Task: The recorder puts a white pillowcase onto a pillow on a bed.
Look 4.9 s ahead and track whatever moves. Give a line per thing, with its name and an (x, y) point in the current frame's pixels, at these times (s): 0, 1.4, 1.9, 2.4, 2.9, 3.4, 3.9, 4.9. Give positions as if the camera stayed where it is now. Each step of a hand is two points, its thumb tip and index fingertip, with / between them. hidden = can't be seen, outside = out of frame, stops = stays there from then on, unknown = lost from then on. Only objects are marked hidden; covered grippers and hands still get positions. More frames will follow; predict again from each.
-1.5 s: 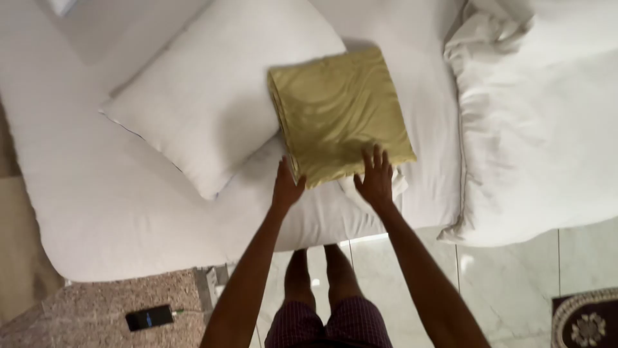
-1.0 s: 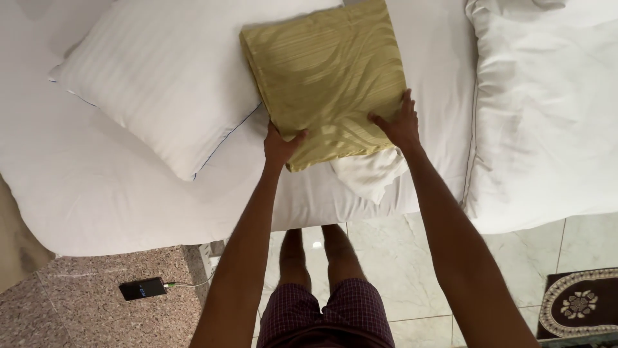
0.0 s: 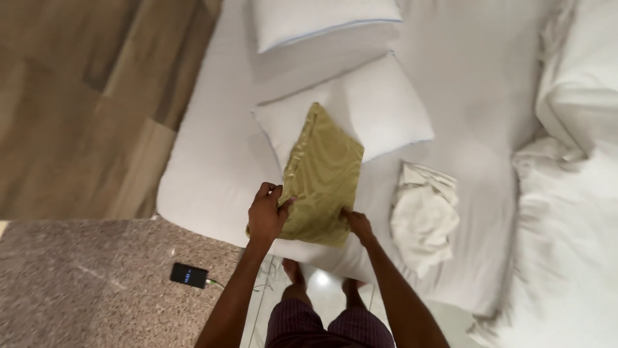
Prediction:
gold satin cushion: (319, 179) (92, 156) (119, 159) stops
white pillow with blue piping: (357, 108) (357, 108) (274, 114) (305, 112) (316, 129) (304, 177) (296, 168) (296, 168)
white pillowcase: (425, 217) (425, 217) (425, 217) (425, 217) (425, 217) (425, 217) (425, 217) (408, 207)
left hand: (292, 198)/(282, 191) (60, 182)/(30, 157) (196, 177)/(185, 154) (263, 181)/(256, 174) (289, 176)/(284, 179) (252, 210)/(238, 205) (294, 207)/(306, 180) (376, 216)/(379, 195)
right hand: (344, 210)/(344, 220) (101, 159)/(99, 147) (251, 171)/(266, 156) (293, 173)/(294, 179) (306, 194)/(307, 200) (359, 205)/(357, 209) (348, 217)/(359, 198) (406, 233)/(412, 227)

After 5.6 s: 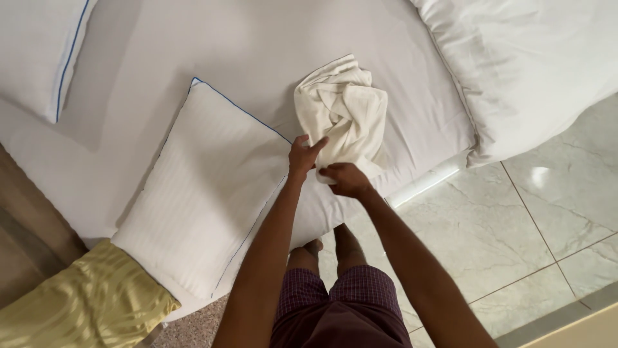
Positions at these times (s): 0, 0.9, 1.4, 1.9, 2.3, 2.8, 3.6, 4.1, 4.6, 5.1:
white pillowcase: (343, 116) (326, 90) (347, 97) (295, 42) (279, 11) (228, 29) (249, 62) (282, 33) (316, 36) (325, 50)
left hand: (326, 139)/(308, 138) (247, 29)/(231, 32) (332, 67)/outside outside unknown
right hand: (332, 184)/(322, 170) (389, 111)/(387, 106) (381, 25)/outside (332, 87)/(344, 76) (302, 95)/(317, 28) outside outside/(441, 21) (384, 13)/outside (304, 132)/(303, 117) (306, 129)/(311, 119)

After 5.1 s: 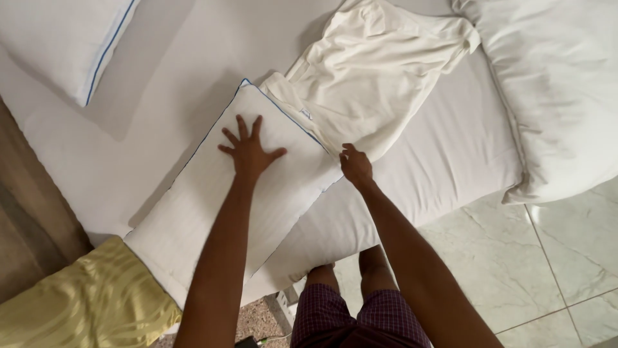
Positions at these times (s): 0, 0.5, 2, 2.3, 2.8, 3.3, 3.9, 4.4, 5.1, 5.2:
white pillow with blue piping: (227, 193) (227, 193) (239, 199) (249, 202) (257, 194) (251, 172) (246, 165) (268, 181) stops
white pillowcase: (372, 77) (367, 73) (368, 63) (371, 63) (370, 60) (360, 52) (349, 54) (352, 57) (357, 73) (355, 77)
left hand: (287, 154)/(258, 117) (307, 179)/(321, 150) (306, 223)/(310, 207) (322, 231)/(327, 219) (321, 197)/(326, 186) (321, 169)/(325, 142) (319, 150)/(317, 137) (276, 105)/(276, 92) (238, 110)/(243, 104) (234, 122)/(240, 114)
right hand: (341, 154)/(345, 144) (337, 150)/(339, 146) (347, 134)/(331, 128) (347, 144)/(327, 128) (343, 152)/(322, 141) (339, 142)/(335, 127) (327, 164)/(332, 159) (339, 153)/(342, 144) (342, 180)/(344, 172) (341, 187)/(344, 182)

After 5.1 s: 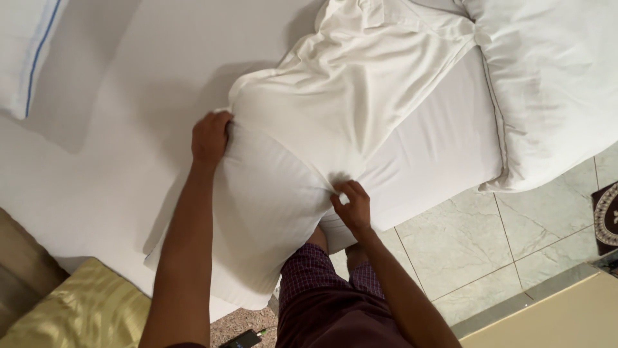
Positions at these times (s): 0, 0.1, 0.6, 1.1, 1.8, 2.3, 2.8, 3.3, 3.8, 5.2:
white pillow with blue piping: (259, 198) (259, 198) (259, 198) (241, 187) (219, 178) (229, 170) (235, 173) (239, 174) (245, 160) (241, 163)
white pillowcase: (350, 87) (348, 91) (335, 89) (328, 76) (338, 49) (350, 48) (351, 51) (350, 60) (349, 73) (371, 112)
left hand: (223, 123)/(229, 117) (219, 136)/(225, 127) (220, 136)/(222, 130) (215, 135)/(208, 141) (269, 113)/(258, 120) (253, 136)/(238, 112) (257, 133)/(245, 120) (256, 128)/(242, 146) (235, 123)/(229, 116) (259, 193)/(266, 189)
right hand: (334, 195)/(336, 187) (332, 200)/(335, 195) (318, 197)/(319, 190) (282, 181)/(284, 175) (264, 93)/(262, 89) (280, 95)/(279, 85) (263, 115)/(259, 106) (317, 152)/(317, 137) (317, 158)/(319, 149) (315, 184)/(316, 178)

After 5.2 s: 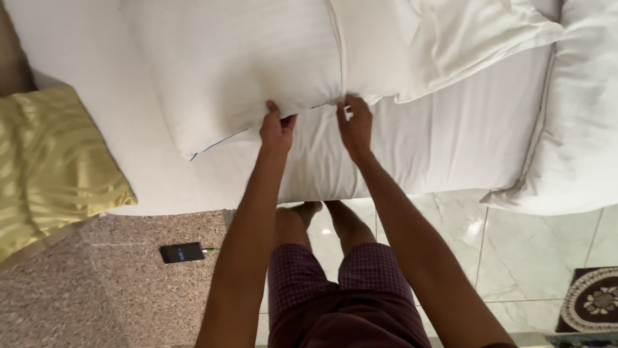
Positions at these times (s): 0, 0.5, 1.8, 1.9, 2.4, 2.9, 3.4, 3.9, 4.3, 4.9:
white pillow with blue piping: (266, 58) (277, 80) (273, 78) (273, 78) (286, 78) (291, 95) (264, 128) (271, 128) (254, 144) (265, 136)
white pillowcase: (435, 43) (414, 49) (409, 31) (412, 28) (397, 18) (410, 15) (404, 35) (401, 43) (364, 59) (372, 50)
left hand: (270, 101)/(278, 102) (304, 134)/(305, 143) (246, 128)/(214, 121) (254, 114)/(222, 83) (282, 39)/(261, 14) (300, 57)/(294, 45) (309, 102)/(318, 81) (275, 110)/(269, 93) (275, 115)/(276, 111) (273, 113)/(271, 104)
right hand: (338, 105)/(341, 100) (334, 128)/(338, 127) (327, 47)/(342, 29) (330, 23)/(344, 7) (332, 63)/(333, 61) (333, 54)/(342, 50) (321, 56)/(327, 46) (324, 63)/(327, 60) (275, 94)/(277, 88) (318, 105)/(315, 96)

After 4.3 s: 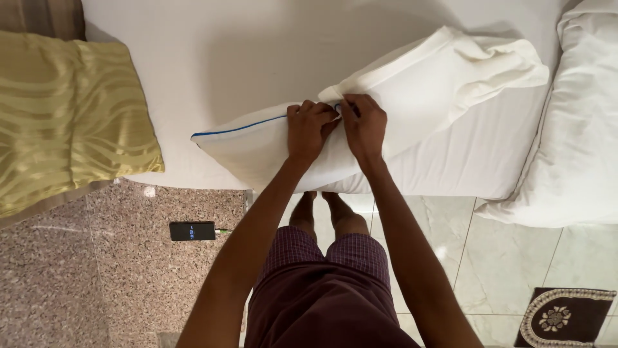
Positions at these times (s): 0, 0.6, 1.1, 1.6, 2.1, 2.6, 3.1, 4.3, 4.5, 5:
white pillow with blue piping: (309, 145) (319, 139) (322, 118) (319, 99) (311, 100) (314, 95) (326, 88) (325, 96) (323, 95) (320, 109)
white pillowcase: (435, 82) (436, 75) (432, 69) (424, 71) (429, 74) (435, 76) (439, 69) (433, 83) (433, 78) (426, 81)
left hand: (336, 121)/(337, 117) (335, 118)/(333, 110) (321, 93)/(319, 85) (304, 121)/(297, 114) (330, 169)/(333, 175) (307, 152)/(309, 152) (316, 129)/(320, 131) (309, 137)/(311, 139) (313, 142)/(314, 141) (321, 171)/(321, 177)
right hand: (344, 102)/(346, 97) (375, 116)/(375, 108) (388, 123)/(389, 118) (378, 146)/(389, 129) (378, 144)/(387, 139) (386, 136)/(391, 135) (405, 124)/(399, 120) (379, 124)/(390, 132) (392, 103)/(394, 102) (374, 111)/(383, 103)

